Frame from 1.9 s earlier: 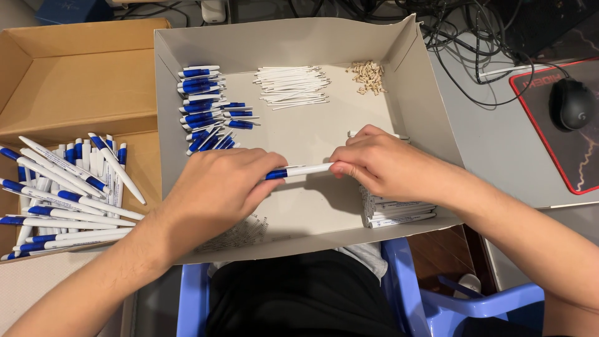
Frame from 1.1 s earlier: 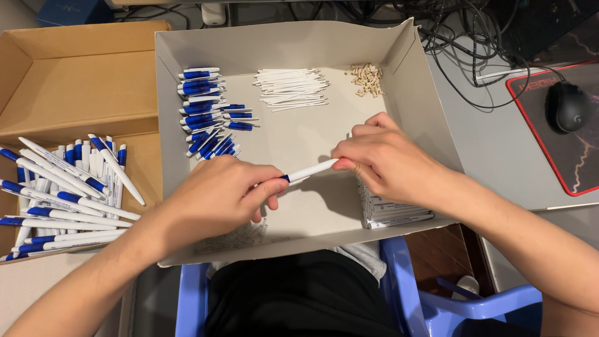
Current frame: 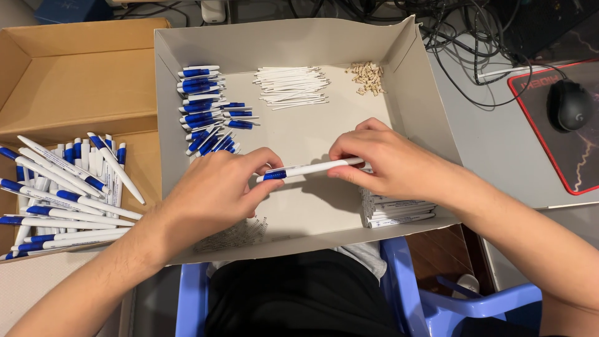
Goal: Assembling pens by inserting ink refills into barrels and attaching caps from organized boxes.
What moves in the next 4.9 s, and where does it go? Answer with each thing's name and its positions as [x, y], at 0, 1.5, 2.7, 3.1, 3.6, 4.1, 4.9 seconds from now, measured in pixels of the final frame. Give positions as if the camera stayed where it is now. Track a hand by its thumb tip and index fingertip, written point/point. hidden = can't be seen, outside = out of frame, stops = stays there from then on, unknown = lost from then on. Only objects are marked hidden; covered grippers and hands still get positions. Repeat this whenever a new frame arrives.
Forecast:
white pen barrel: [323, 167] [325, 171] [327, 174] [329, 166] [335, 157] [350, 148] [354, 147]
blue pen cap with clip: [273, 175] [275, 176] [278, 177] [279, 174] [277, 164] [268, 151] [258, 135]
left hand: [278, 182]/[279, 175] [277, 183]/[278, 174] [280, 185]/[279, 175] [280, 181]/[279, 175] [276, 168]/[280, 166] [266, 159]/[276, 152] [255, 145]/[264, 130]
right hand: [331, 176]/[334, 171] [332, 173]/[332, 178] [332, 176]/[325, 179] [332, 174]/[328, 169] [335, 166]/[321, 155] [344, 158]/[338, 155] [338, 147]/[375, 166]

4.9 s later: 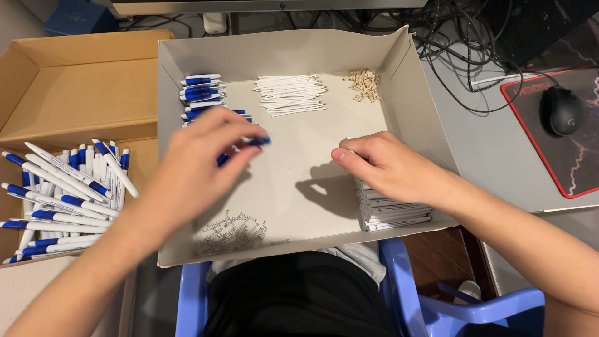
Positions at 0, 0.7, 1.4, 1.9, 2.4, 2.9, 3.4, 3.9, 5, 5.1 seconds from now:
white pen barrel: [350, 153] [353, 157] [349, 162] [336, 172] [369, 150] [385, 172] [385, 174] hidden hidden hidden
blue pen cap with clip: [257, 141] [203, 95] hidden hidden hidden hidden hidden hidden hidden hidden
thin white ink refill: hidden hidden hidden [315, 180] [313, 168] [287, 169] [290, 173] [298, 174] [328, 161] [327, 162]
left hand: [254, 151]/[263, 137] [164, 107]/[179, 110] [309, 189]/[316, 167] [313, 188]/[320, 190] [278, 192]/[282, 198] [255, 190]/[260, 195] [256, 192]/[263, 197] [264, 192]/[268, 197] [215, 199]/[214, 213] [212, 197]/[211, 214]
right hand: [335, 153]/[371, 170] [332, 159]/[372, 169] [330, 180]/[344, 163] [331, 181]/[333, 159] [364, 162]/[358, 148] [382, 183]/[373, 175] [379, 184]/[376, 179] [362, 173]/[361, 166] [353, 156]/[342, 160] [352, 158]/[342, 162]

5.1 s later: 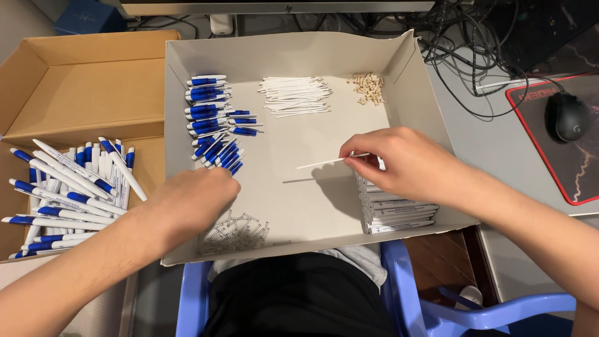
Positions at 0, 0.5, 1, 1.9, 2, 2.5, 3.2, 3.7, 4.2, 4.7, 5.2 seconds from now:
thin white ink refill: [331, 161] [333, 166] [318, 175] [255, 140] [255, 140] [242, 150] [313, 125] [297, 111] stops
left hand: [216, 194]/[215, 211] [219, 188]/[227, 202] [288, 180]/[288, 182] [209, 150]/[212, 164] [209, 148]/[209, 165] [214, 150]/[215, 167] [235, 144]/[247, 144] [237, 149]/[250, 140] [251, 144]/[262, 137] [258, 173]/[254, 167] [233, 208]/[227, 212]
right hand: [356, 158]/[346, 161] [354, 164]/[347, 166] [341, 170]/[336, 173] [244, 202]/[239, 208] [231, 205]/[224, 211] [256, 164]/[252, 152] [323, 124]/[326, 124] [311, 115]/[312, 106] [267, 138]/[268, 148] [333, 97]/[342, 98] [385, 86]/[378, 93]

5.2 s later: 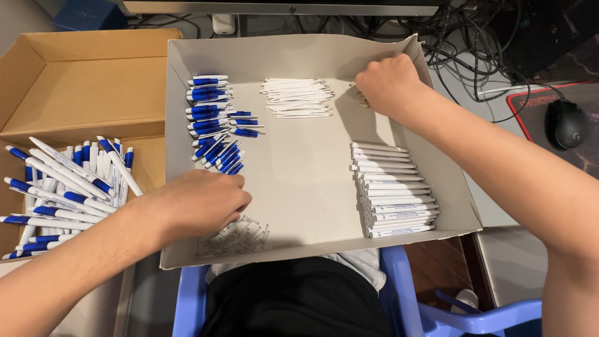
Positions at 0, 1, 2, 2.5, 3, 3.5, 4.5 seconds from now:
white pen barrel: [128, 176] [134, 182] [304, 181] [349, 180] [340, 180] [337, 183] [338, 190]
blue pen cap with clip: [106, 145] hidden [229, 185] [289, 182] [288, 180] [290, 185] [289, 193]
left hand: [235, 210]/[228, 215] [116, 173]/[132, 159] [218, 190]/[259, 157] [292, 187]/[299, 181] [291, 189]/[291, 183] [292, 197]/[292, 186] [295, 197]/[296, 199]
right hand: [388, 91]/[381, 97] [376, 150]/[368, 149] [350, 202]/[341, 166] [349, 183]/[341, 175] [348, 174]/[358, 188] [349, 177]/[347, 194] [353, 182]/[351, 196]

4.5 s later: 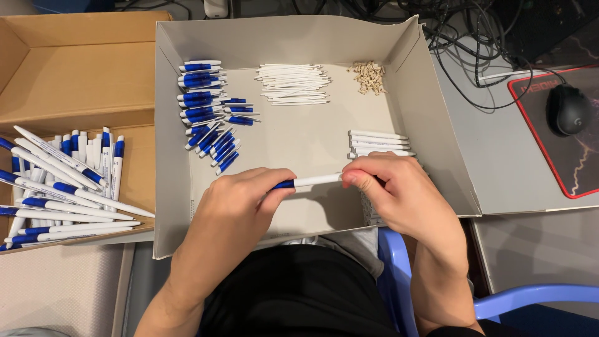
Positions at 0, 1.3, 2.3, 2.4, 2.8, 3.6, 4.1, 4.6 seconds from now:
right hand: [348, 171]/[346, 186] [346, 167]/[352, 189] [344, 170]/[343, 188] [342, 176]/[339, 179] [342, 171]/[342, 188] [340, 173]/[332, 182] [340, 175]/[333, 187] [339, 182]/[334, 193]

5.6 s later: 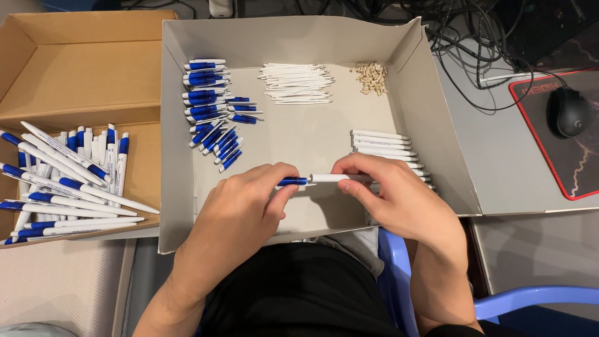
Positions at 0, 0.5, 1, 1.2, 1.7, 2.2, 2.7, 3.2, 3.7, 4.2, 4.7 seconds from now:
white pen barrel: [342, 178] [354, 175] [363, 166] [363, 153] [364, 182] [351, 189] [350, 189] [359, 174] [364, 146] [369, 121] [373, 100]
blue pen cap with clip: [292, 182] [283, 180] [272, 165] [267, 157] [292, 153] [302, 160] [305, 169] [278, 133] [203, 82] stops
left hand: [291, 189]/[293, 185] [270, 190]/[286, 180] [280, 177]/[281, 161] [270, 171]/[271, 149] [283, 158]/[281, 154] [296, 165]/[305, 144] [298, 161]/[310, 154] [271, 143]/[284, 113] [193, 84]/[209, 76] [182, 86]/[189, 89] [171, 90]/[182, 100]
right hand: [341, 182]/[336, 181] [347, 182]/[347, 176] [361, 174]/[349, 164] [368, 154]/[381, 181] [336, 145]/[307, 173] [319, 155]/[291, 183] [319, 155]/[296, 186] [331, 138]/[307, 170] [371, 66]/[367, 96] [376, 57]/[386, 77] [364, 102]/[363, 114]

